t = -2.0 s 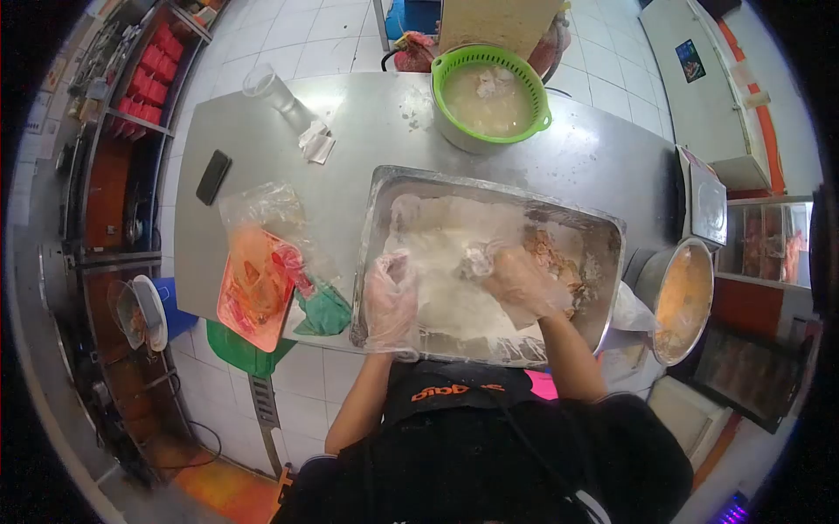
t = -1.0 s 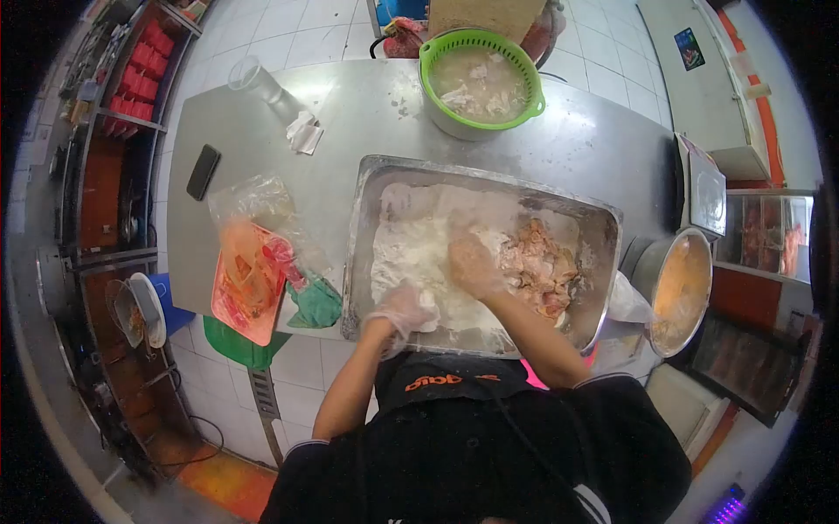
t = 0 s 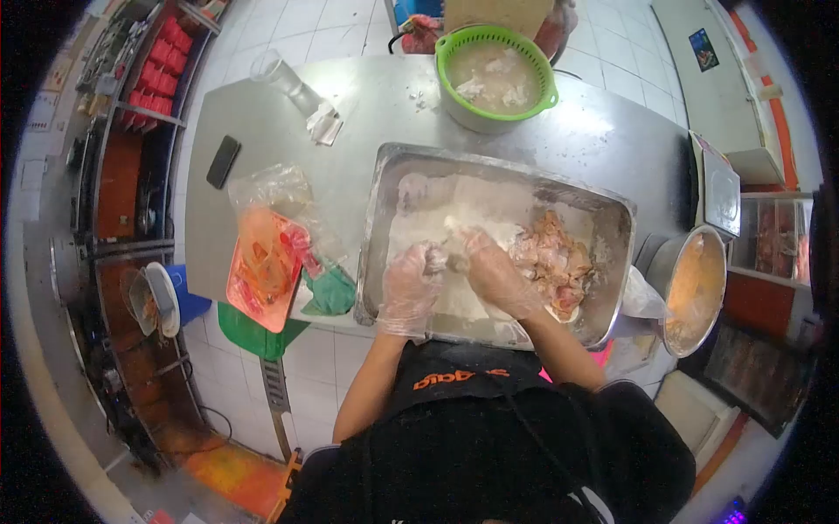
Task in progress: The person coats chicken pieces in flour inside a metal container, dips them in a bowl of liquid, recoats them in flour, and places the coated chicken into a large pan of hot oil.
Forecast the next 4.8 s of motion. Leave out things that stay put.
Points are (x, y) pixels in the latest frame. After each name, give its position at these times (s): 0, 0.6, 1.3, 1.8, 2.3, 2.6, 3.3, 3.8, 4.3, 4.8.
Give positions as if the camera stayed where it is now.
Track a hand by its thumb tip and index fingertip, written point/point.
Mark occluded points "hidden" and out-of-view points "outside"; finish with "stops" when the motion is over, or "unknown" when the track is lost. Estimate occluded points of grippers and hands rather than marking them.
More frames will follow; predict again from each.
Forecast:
green plastic colander: (496, 75) (496, 75) (496, 75) (496, 76) (503, 50) (501, 50) (501, 48) (570, 201) (489, 65) (497, 72)
batch of raw chicken pieces: (494, 81) (494, 81) (494, 81) (493, 79) (497, 48) (496, 48) (503, 53) (568, 282) (568, 282) (521, 281)
floured chicken piece: (455, 249) (470, 222) (516, 64) hidden hidden hidden hidden hidden hidden hidden
floured chicken piece: (434, 259) (407, 236) (391, 183) hidden hidden hidden hidden hidden hidden hidden
left hand: (446, 263)/(431, 249) (423, 238)/(410, 229) (405, 179)/(401, 168) (450, 42)/(437, 46) (444, 12)/(421, 18) (447, 20)/(430, 24) (446, 22)/(433, 24) (482, 231)/(479, 222) (478, 250)/(459, 210) (475, 283)/(470, 266)
right hand: (458, 261)/(455, 234) (481, 233)/(482, 218) (513, 65)/(514, 60) (547, 85)/(561, 94) (568, 46)/(575, 62) (568, 48)/(573, 63) (569, 48)/(578, 60) (628, 225)/(634, 211) (559, 76)/(567, 82) (519, 254)/(522, 253)

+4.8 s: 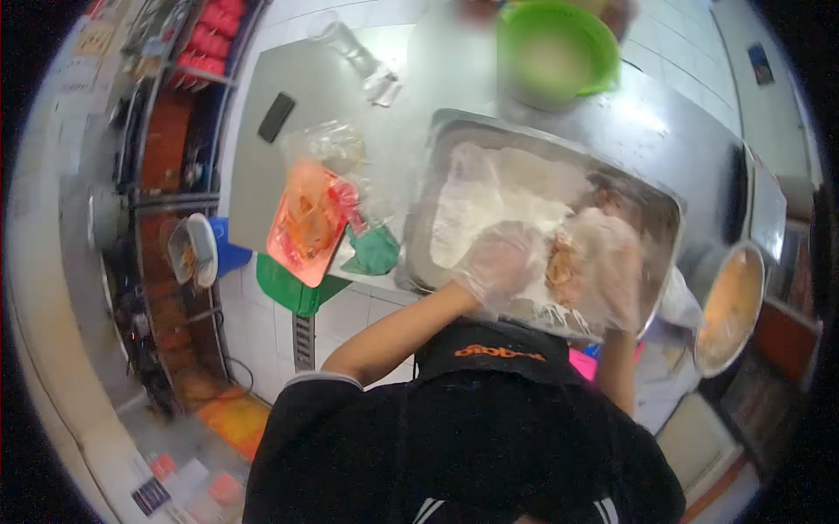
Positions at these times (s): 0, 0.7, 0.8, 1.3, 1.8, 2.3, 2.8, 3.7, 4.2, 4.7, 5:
clear plastic bag of flour: (679, 301) (664, 309) (675, 317) (681, 431) (672, 360) (646, 315) (646, 338) (651, 325) (678, 323) (682, 335) (682, 318)
batch of raw chicken pieces: (566, 262) (587, 273) stops
left hand: (520, 259)/(517, 240) (699, 301)/(695, 290) (700, 310)/(698, 301) (727, 426)/(728, 436) (649, 320)/(633, 318) (619, 249)/(616, 241) (629, 263)/(623, 254) (606, 247)/(598, 239) (694, 259)/(682, 247) (756, 352)/(750, 342) (714, 332)/(706, 323)
right hand: (568, 233)/(571, 232) (574, 448)/(578, 438) (572, 457)/(575, 448) (684, 433)/(685, 400) (663, 404)/(685, 383) (637, 372)/(680, 374) (632, 388)/(674, 398) (645, 377)/(681, 381) (694, 366)/(695, 346) (680, 327)/(674, 315) (654, 343)/(658, 331)

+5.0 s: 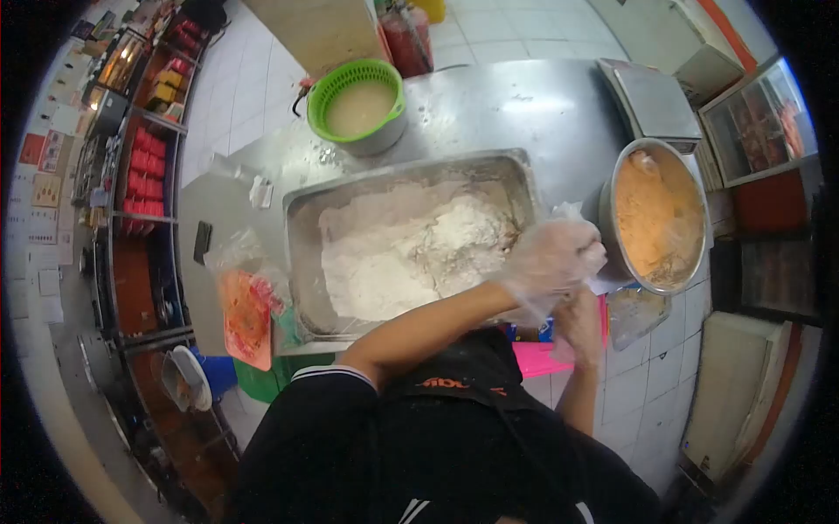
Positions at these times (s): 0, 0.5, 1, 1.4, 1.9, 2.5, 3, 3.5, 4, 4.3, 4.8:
clear plastic bag of flour: (577, 255) (570, 240) stops
batch of raw chicken pieces: (465, 242) (465, 242) (465, 242) (463, 247) (431, 233) (456, 258) (430, 235) (430, 234) (440, 267) (414, 237) (420, 237)
left hand: (589, 245)/(579, 243) (391, 246)/(383, 237) (381, 268)/(399, 276) (422, 231)/(408, 228) (389, 212)/(398, 210) (406, 266)/(412, 262) (397, 239)/(402, 240) (404, 215)/(414, 211) (383, 258)/(398, 266) (389, 246)/(389, 237) (389, 207)/(400, 206)
right hand: (553, 295)/(554, 282) (387, 217)/(392, 196) (388, 283)/(402, 282) (467, 198)/(484, 202) (457, 204)/(460, 206) (467, 216)/(486, 231) (459, 234)/(454, 235) (430, 202)/(437, 202) (473, 259)/(471, 258) (428, 249)/(422, 249) (430, 189)/(432, 189)

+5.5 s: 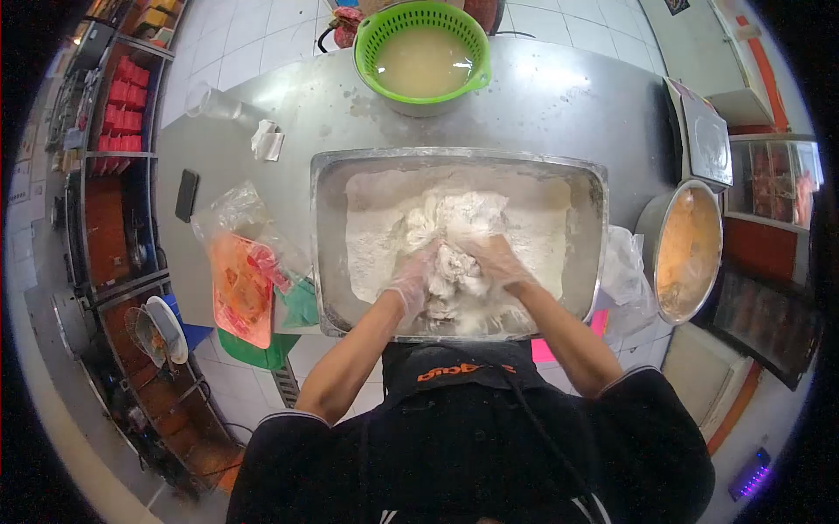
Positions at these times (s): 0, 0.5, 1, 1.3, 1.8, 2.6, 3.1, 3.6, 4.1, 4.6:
batch of raw chicken pieces: (454, 249) (462, 235) (469, 249) (472, 247) (466, 239) (463, 236) (476, 224) (462, 256) (469, 231) (463, 236)
left hand: (435, 239)/(435, 247) (446, 195)/(438, 190) (431, 245)/(419, 252) (455, 248)/(453, 246) (444, 194)/(422, 178) (438, 277)/(437, 253) (451, 203)/(438, 181) (415, 250)/(420, 253) (428, 233)/(426, 208) (418, 249)/(419, 250)
right hand: (464, 247)/(456, 236) (469, 216)/(462, 188) (512, 246)/(515, 241) (494, 242)/(489, 236) (480, 202)/(480, 183) (479, 251)/(479, 217) (501, 188)/(490, 182) (518, 255)/(510, 256) (517, 230)/(513, 216) (511, 244)/(500, 237)

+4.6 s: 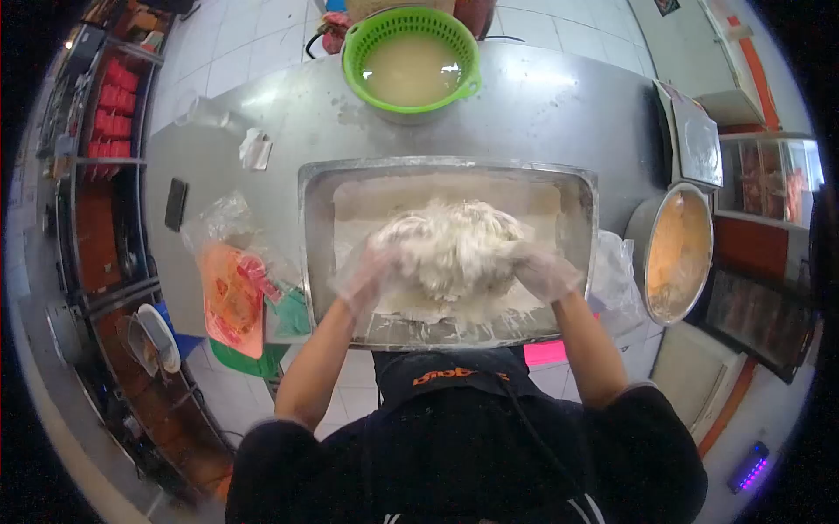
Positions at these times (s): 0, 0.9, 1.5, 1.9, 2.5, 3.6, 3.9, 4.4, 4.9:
rectangular metal flour tray: (446, 254) (446, 254) (446, 254) (446, 254) (446, 254) (430, 282) (340, 431) (263, 476) (220, 495)
batch of raw chicken pieces: (452, 246) (449, 226) (439, 259) (424, 266) (426, 209) (213, 442) stops
left hand: (407, 260)/(408, 260) (402, 217)/(362, 199) (389, 247)/(358, 240) (420, 256)/(418, 254) (413, 203)/(407, 186) (300, 360)/(291, 355) (291, 486)/(289, 481) (265, 505)/(270, 503) (239, 521)/(244, 520)
right hand: (500, 253)/(489, 246) (510, 194)/(515, 195) (507, 259)/(497, 256) (446, 272)/(441, 268) (446, 204)/(440, 187) (557, 248)/(561, 237) (479, 391)/(466, 395) (259, 468)/(259, 462) (195, 481)/(195, 475)

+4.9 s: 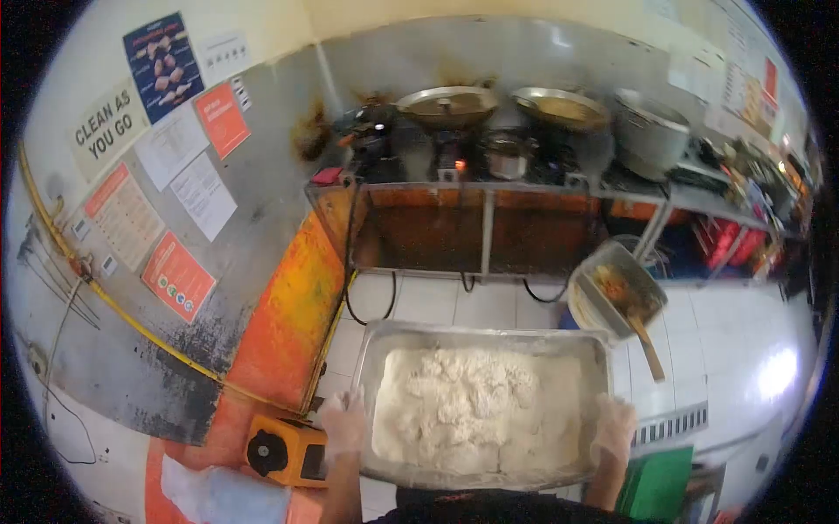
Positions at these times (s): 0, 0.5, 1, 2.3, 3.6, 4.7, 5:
rectangular metal flour tray: (480, 406) (422, 231) (405, 207) (406, 232) (407, 235) (410, 221) (409, 243)
long-handled mesh skimmer: hidden (435, 99) (435, 99) (457, 97) (472, 81) (542, 79) (543, 79)
golden fried chicken pieces: hidden hidden hidden (449, 87) (459, 72) (538, 84) (533, 92)
left hand: (360, 391)/(354, 402) (366, 184)/(356, 195) (396, 159)/(391, 159) (359, 227)/(359, 238) (358, 229)/(357, 241) (366, 216)/(369, 225) (359, 247)/(360, 255)
right hand: (601, 412)/(605, 413) (489, 242)/(495, 260) (408, 234)/(413, 237) (474, 113)/(476, 118) (485, 101)/(487, 106) (552, 98)/(558, 101) (554, 95)/(559, 96)

